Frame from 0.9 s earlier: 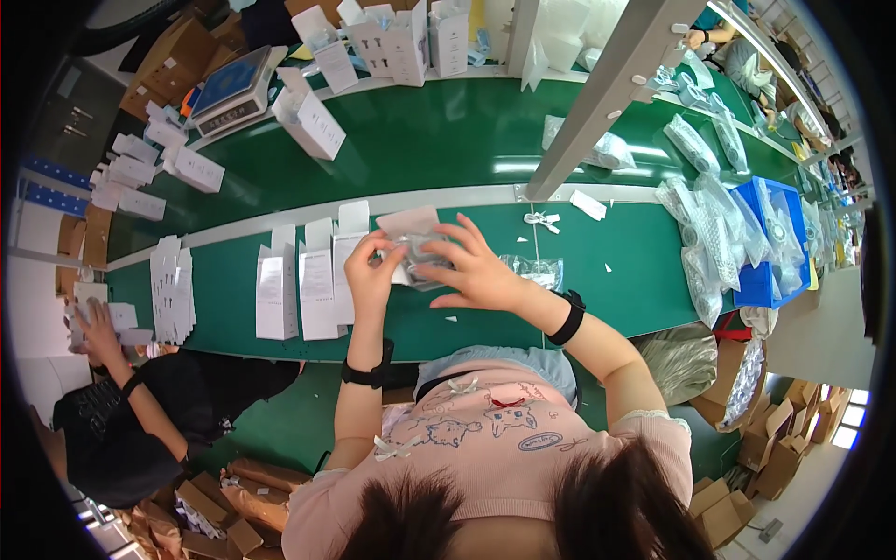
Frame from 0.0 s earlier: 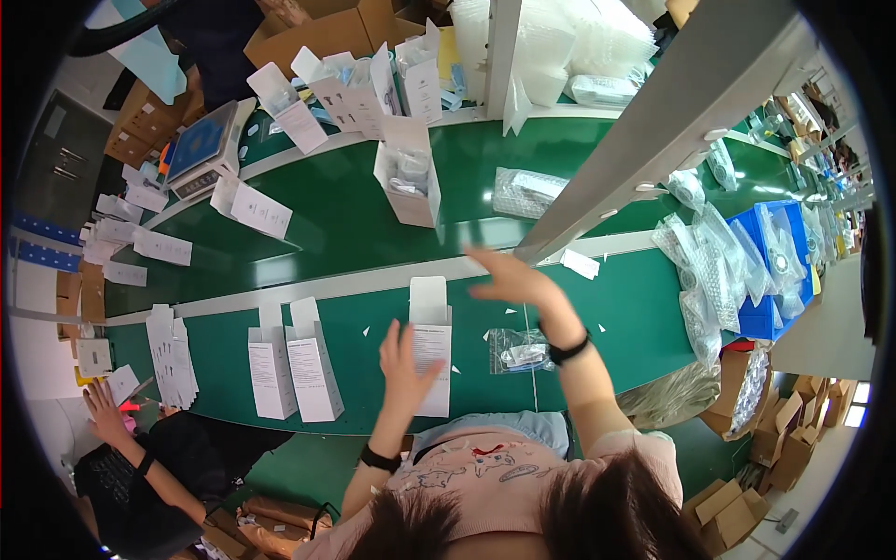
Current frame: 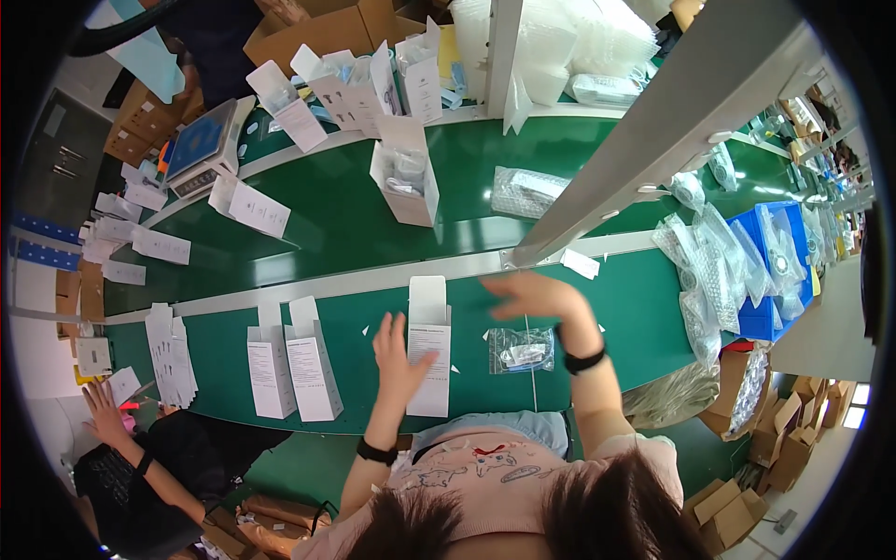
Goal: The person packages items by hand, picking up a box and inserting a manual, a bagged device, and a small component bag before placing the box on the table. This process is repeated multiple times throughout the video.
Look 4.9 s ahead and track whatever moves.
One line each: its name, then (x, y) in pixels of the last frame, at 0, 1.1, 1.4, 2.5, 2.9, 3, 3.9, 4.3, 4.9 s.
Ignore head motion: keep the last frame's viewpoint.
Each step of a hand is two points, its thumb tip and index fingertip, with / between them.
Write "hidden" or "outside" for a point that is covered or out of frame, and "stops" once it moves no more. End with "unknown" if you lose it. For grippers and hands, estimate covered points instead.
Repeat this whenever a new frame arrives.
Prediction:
white product box: (428, 353) (458, 315) (436, 326) (422, 339) (425, 343) (423, 345) (353, 198) (343, 215) (412, 199)
bubble-wrapped device: (529, 193) (524, 297) (455, 346) hidden hidden hidden hidden hidden hidden
small clear component bag: (521, 350) (521, 350) (521, 350) (434, 351) (428, 339) (427, 340) hidden hidden hidden
bubble-wrapped device: (687, 190) (687, 190) (687, 190) (687, 190) (687, 190) (687, 190) (687, 190) (580, 180) (639, 314)
left hand: (437, 358)/(409, 319) (477, 337)/(437, 318) (462, 348)/(419, 333) (416, 335)/(406, 335) (412, 332)/(402, 332) (412, 331)/(402, 331) (316, 189)/(310, 195) (317, 208)/(292, 204) (613, 351)/(597, 320)
right hand: (504, 307)/(494, 267) (519, 282)/(582, 254) (479, 343)/(477, 315) (449, 364)/(442, 355) (443, 378)/(435, 363) (442, 384)/(438, 365) (587, 256)/(603, 226) (556, 227)/(562, 184) (616, 184)/(625, 166)

